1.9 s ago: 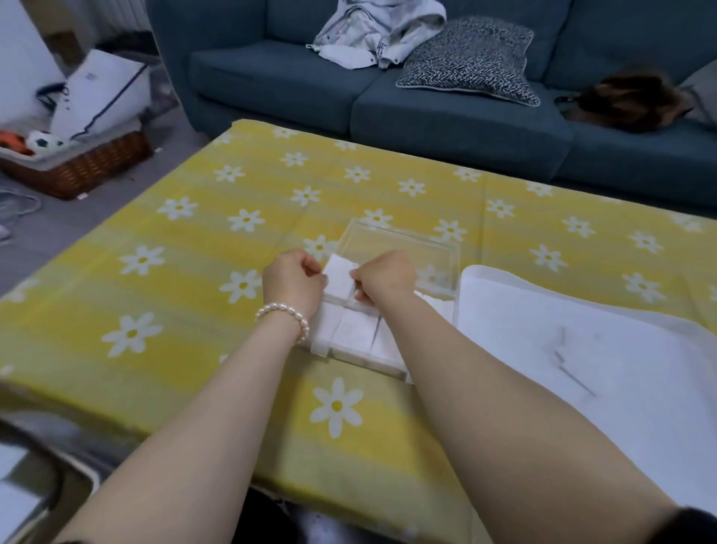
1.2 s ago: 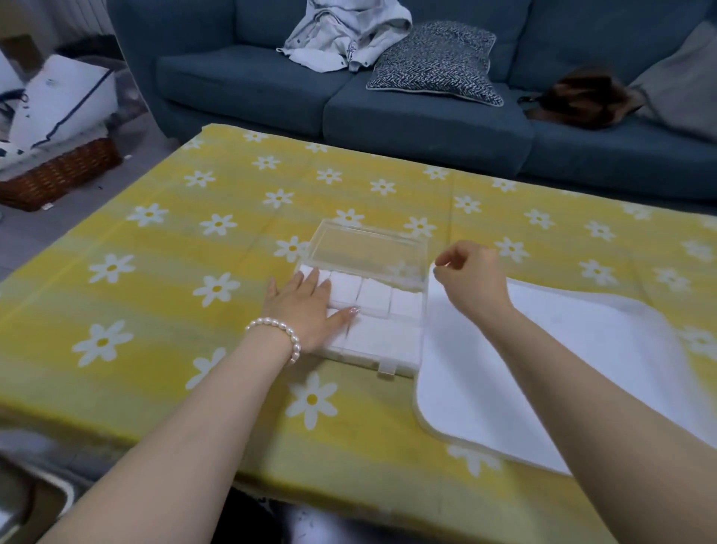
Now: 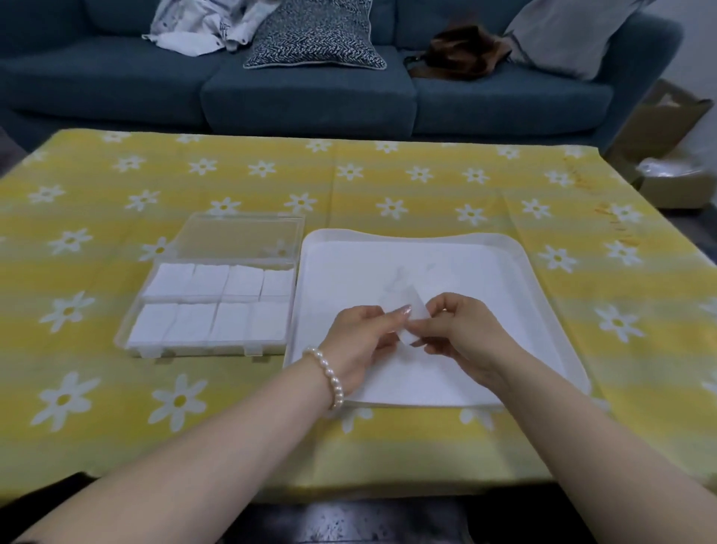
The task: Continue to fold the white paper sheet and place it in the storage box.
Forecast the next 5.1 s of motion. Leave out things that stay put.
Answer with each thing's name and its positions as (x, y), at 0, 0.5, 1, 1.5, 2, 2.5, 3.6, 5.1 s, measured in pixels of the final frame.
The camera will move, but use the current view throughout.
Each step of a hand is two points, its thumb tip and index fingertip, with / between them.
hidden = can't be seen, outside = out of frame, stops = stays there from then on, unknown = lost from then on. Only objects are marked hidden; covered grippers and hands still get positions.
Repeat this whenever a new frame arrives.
white paper square stack: (406, 311) (379, 323) (376, 323) (373, 328) (386, 314) (386, 317) (395, 307) (381, 326)
small white paper sheet: hidden hidden (423, 315) (422, 294) (393, 305) (395, 307) hidden hidden
left hand: (418, 311)/(402, 322) (378, 307)/(389, 304) (371, 314)/(385, 310) (367, 313)/(381, 312) (381, 308)/(405, 298) (377, 326)/(404, 307) (388, 307)/(417, 304) (380, 318)/(393, 312)
right hand: (405, 330)/(430, 317) (441, 283)/(441, 286) (423, 307)/(437, 312) (438, 300)/(442, 306) (416, 316)/(411, 312) (418, 318)/(412, 317) (393, 313)/(412, 309) (452, 283)/(447, 284)

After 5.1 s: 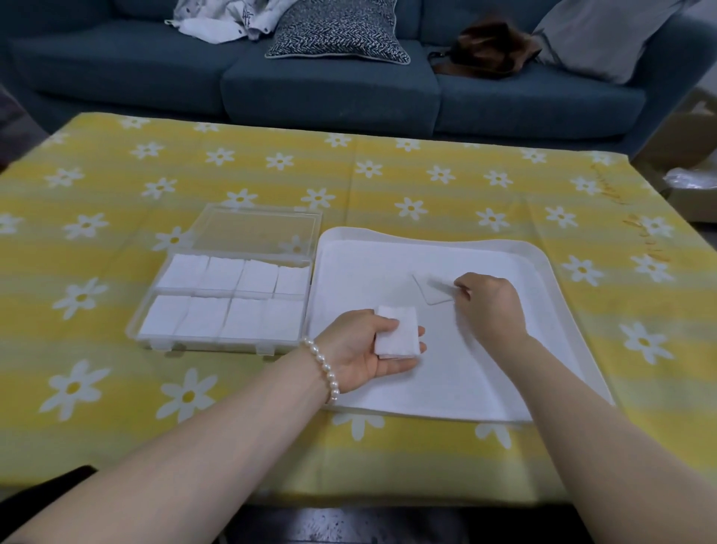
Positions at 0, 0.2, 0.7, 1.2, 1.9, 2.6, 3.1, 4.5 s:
white paper square stack: (397, 332) (399, 315) (406, 303) (409, 308) (429, 343) (431, 360) (414, 342) (288, 269)
small white paper sheet: (445, 286) (428, 274) (418, 294) (425, 310) hidden hidden hidden hidden
left hand: (397, 324)/(409, 318) (396, 308)/(412, 303) (412, 292)/(437, 287) (392, 285)/(421, 286) (420, 307)/(448, 325) (423, 310)/(456, 340) (409, 316)/(435, 324) (277, 273)/(267, 270)
right hand: (471, 290)/(465, 291) (465, 280)/(456, 285) (438, 309)/(434, 326) (428, 305)/(436, 288) (440, 334)/(436, 316) (427, 338)/(425, 330) (395, 388)/(404, 296) (304, 270)/(313, 257)

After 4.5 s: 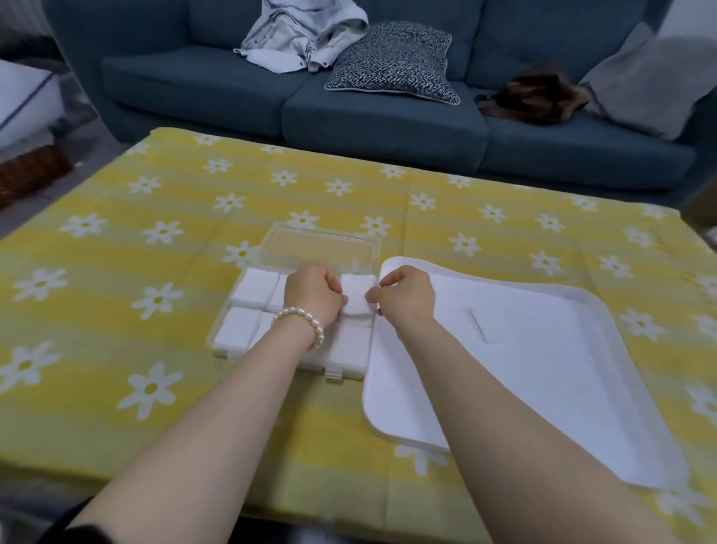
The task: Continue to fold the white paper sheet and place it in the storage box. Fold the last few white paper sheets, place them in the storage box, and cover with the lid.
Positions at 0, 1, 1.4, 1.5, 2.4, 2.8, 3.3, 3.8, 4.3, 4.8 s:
small white paper sheet: (492, 325) (492, 325) (493, 327) (494, 327) (333, 324) (341, 349) (328, 318) (318, 299) (320, 295) (317, 302)
left hand: (344, 297)/(338, 293) (364, 308)/(363, 296) (353, 300)/(362, 304) (355, 294)/(362, 297) (326, 271)/(368, 297) (335, 292)/(383, 319) (313, 264)/(361, 306) (300, 288)/(310, 286) (332, 316)/(332, 307) (343, 312)/(340, 299)
right hand: (371, 297)/(382, 285) (527, 311)/(520, 306) (487, 321)/(512, 326) (482, 324)/(501, 328) (331, 315)/(354, 313) (336, 375)/(339, 291) (346, 310)/(352, 311) (332, 293)/(344, 295) (342, 296)/(346, 287) (396, 289)/(388, 295)

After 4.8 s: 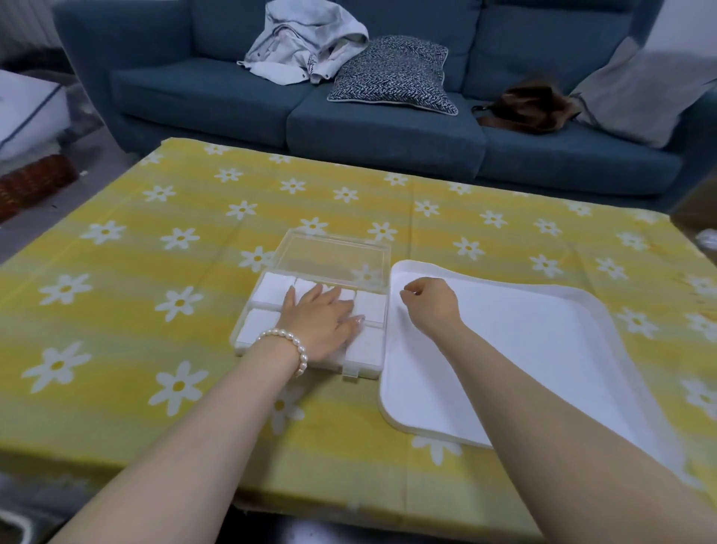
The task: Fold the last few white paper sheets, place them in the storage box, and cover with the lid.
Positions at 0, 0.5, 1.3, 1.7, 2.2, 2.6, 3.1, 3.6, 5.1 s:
clear plastic storage box with hinged lid: (315, 319) (315, 319) (315, 319) (316, 316) (312, 321) (308, 332) (306, 346) (306, 348) (468, 308)
left hand: (358, 312)/(354, 300) (273, 237)/(277, 260) (251, 224)/(262, 266) (274, 263)/(276, 266) (255, 269)/(269, 258) (237, 233)/(252, 257) (258, 350)/(248, 326) (259, 362)/(247, 345) (406, 314)/(396, 329)
right hand: (407, 291)/(399, 296) (386, 283)/(385, 283) (385, 284)/(383, 285) (383, 286)/(392, 270) (379, 288)/(377, 267) (401, 254)/(382, 284) (357, 350)/(376, 317) (351, 362)/(379, 321) (514, 337)/(534, 345)

